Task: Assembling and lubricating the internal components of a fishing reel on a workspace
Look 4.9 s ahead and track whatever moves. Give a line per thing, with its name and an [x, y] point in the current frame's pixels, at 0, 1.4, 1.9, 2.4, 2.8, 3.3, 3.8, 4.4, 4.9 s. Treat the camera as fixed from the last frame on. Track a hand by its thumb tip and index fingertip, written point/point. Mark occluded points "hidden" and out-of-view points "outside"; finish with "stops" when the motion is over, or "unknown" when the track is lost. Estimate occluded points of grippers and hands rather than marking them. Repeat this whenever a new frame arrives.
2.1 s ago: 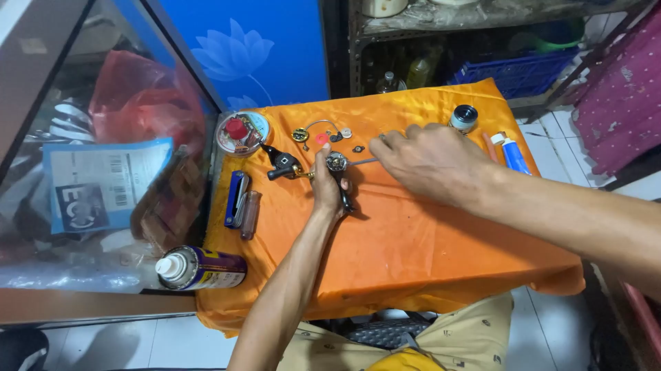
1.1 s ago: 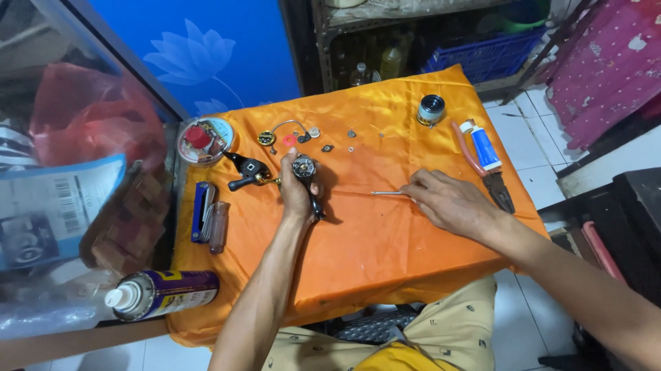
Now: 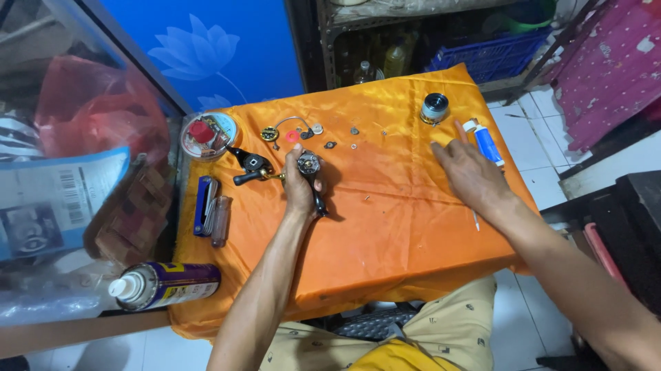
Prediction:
red-handled screwdriver: [475, 217] [475, 181] stops
right hand: [451, 167]/[430, 146] [330, 170]/[329, 160] [365, 199]/[372, 197] [357, 187]/[346, 175] [417, 310]/[400, 284] [356, 296]/[351, 282] [312, 181]/[314, 164] [323, 167]/[324, 165] [372, 200]/[368, 196]

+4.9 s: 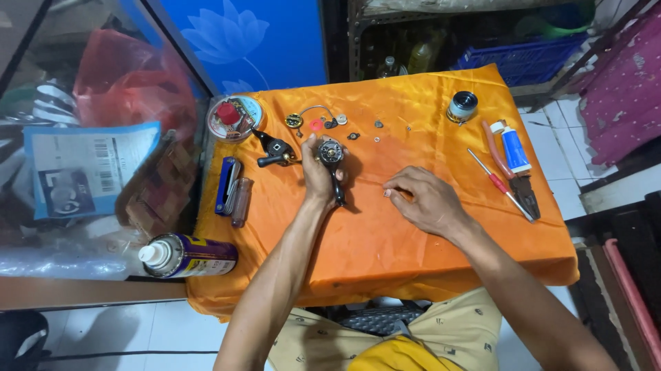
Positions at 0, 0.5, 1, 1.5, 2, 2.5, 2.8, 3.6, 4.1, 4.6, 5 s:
round black and silver clutch housing: [330, 153] [333, 154] [342, 151] [383, 137] [382, 139] [384, 144] [383, 146] [371, 153] [382, 138] [404, 121] [407, 121]
left hand: [311, 133]/[334, 144] [315, 134]/[341, 145] [316, 135]/[336, 143] [309, 133]/[341, 146] [314, 134]/[345, 148] [317, 133]/[347, 148] [317, 134]/[347, 148] [323, 136]/[352, 150] [324, 134]/[355, 149] [319, 134]/[346, 148] [318, 135]/[345, 147]
right hand: [391, 194]/[387, 189] [339, 172]/[340, 138] [338, 167]/[338, 143] [379, 153]/[379, 125] [393, 136]/[374, 133] [395, 141]/[369, 139] [395, 142]/[370, 140] [384, 153]/[364, 145] [393, 143]/[383, 131] [412, 124]/[401, 111] [409, 130]/[403, 110]

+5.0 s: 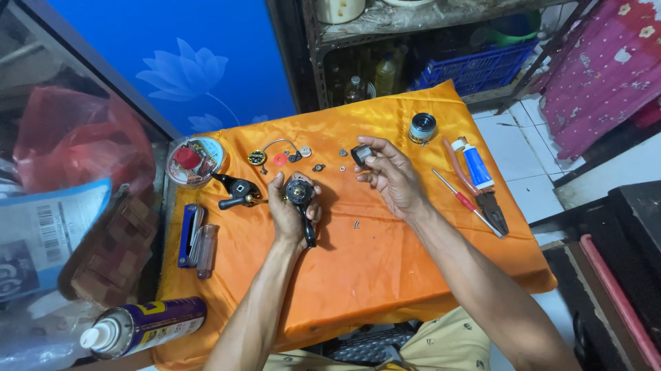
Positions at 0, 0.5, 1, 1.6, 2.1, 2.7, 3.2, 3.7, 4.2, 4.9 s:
black fishing reel body with crank handle: [299, 197] [299, 197] [298, 197] [299, 197] [299, 198] [310, 198] [315, 201] [314, 200] [303, 198] [309, 199]
round black and silver clutch housing: [362, 155] [360, 160] [366, 155] [363, 162] [389, 158] [385, 168] stops
left hand: [278, 174]/[308, 182] [277, 173]/[308, 183] [277, 173]/[307, 183] [278, 173]/[308, 184] [278, 173]/[309, 182] [289, 175]/[312, 182] [299, 177]/[322, 185] [295, 173]/[322, 182] [289, 174]/[316, 180] [295, 180]/[317, 182]
right hand: [369, 160]/[361, 140] [356, 174]/[356, 144] [362, 167]/[370, 143] [356, 173]/[362, 148] [384, 168]/[390, 144] [322, 203]/[317, 191] [320, 203]/[323, 194] [321, 210]/[320, 187] [326, 205]/[322, 184] [327, 210]/[322, 195]

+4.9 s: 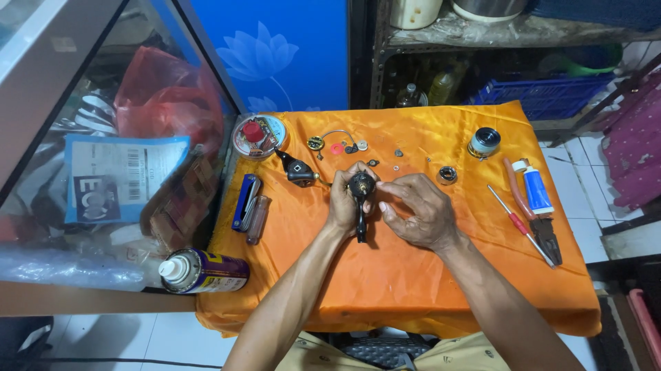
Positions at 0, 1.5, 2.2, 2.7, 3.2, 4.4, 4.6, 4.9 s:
left hand: [352, 170]/[372, 177] [327, 163]/[358, 164] [345, 159]/[373, 167] [352, 159]/[378, 174] [350, 163]/[370, 175] [352, 171]/[360, 174] [346, 166]/[359, 171] [339, 161]/[350, 169]
right hand: [383, 203]/[381, 188] [379, 190]/[376, 180] [382, 202]/[374, 193] [384, 194]/[382, 190] [382, 190]/[382, 187] [381, 181]/[393, 191] [377, 176]/[382, 197] [383, 184]/[389, 180]

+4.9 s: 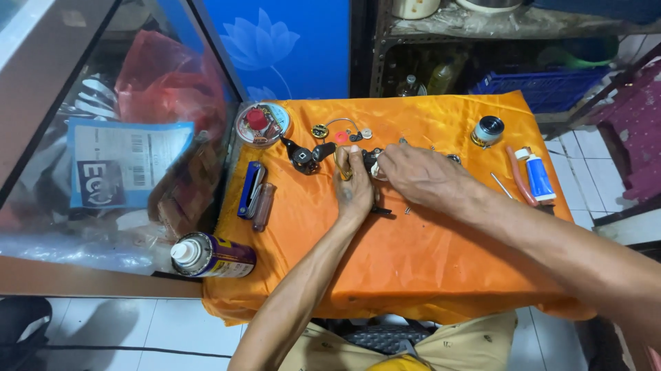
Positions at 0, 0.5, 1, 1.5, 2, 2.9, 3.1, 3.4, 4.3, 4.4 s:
black fishing reel body with crank handle: [370, 169] [371, 167] [370, 168] [349, 163] [350, 164] [355, 165] [355, 166] [362, 165] stops
white tissue wad: [376, 168] [384, 168] [404, 173] [408, 176] [381, 181] [366, 163] [400, 150] hidden hidden hidden
left hand: [346, 148]/[356, 156] [349, 151]/[362, 157] [351, 148]/[370, 152] [334, 141]/[354, 145] [335, 140]/[356, 146] [337, 150]/[360, 153] [339, 145]/[359, 151] [356, 131]/[379, 146] [350, 145]/[375, 157] [348, 146]/[372, 158]
right hand: [391, 168]/[397, 166] [381, 162]/[385, 188] [408, 167]/[406, 189] [413, 180]/[408, 174] [385, 188]/[382, 183] [366, 172]/[370, 160] [401, 157]/[399, 146] [378, 170]/[375, 159] [217, 278]/[193, 254] [225, 286]/[203, 257]

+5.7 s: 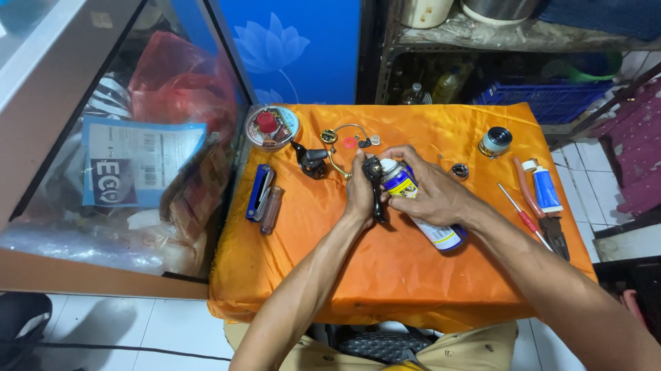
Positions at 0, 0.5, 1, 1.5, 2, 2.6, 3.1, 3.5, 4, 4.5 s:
purple lubricant spray can: [421, 205] [422, 202] [428, 172] [228, 268] [226, 268] [223, 257] stops
left hand: [360, 152]/[379, 164] [365, 152]/[382, 166] [351, 146]/[389, 172] [345, 150]/[389, 174] [363, 156]/[391, 173] [362, 161]/[385, 173] [361, 154]/[375, 169] [365, 159]/[378, 164] [371, 159]/[379, 165] [372, 151]/[382, 165]
right hand: [394, 200]/[381, 155] [396, 202]/[384, 158] [404, 179]/[412, 125] [216, 297]/[201, 258] [212, 299]/[202, 255] [223, 316]/[213, 211] [363, 171]/[373, 161] [395, 165]/[394, 167] [384, 164]/[406, 168] [389, 168]/[401, 166]

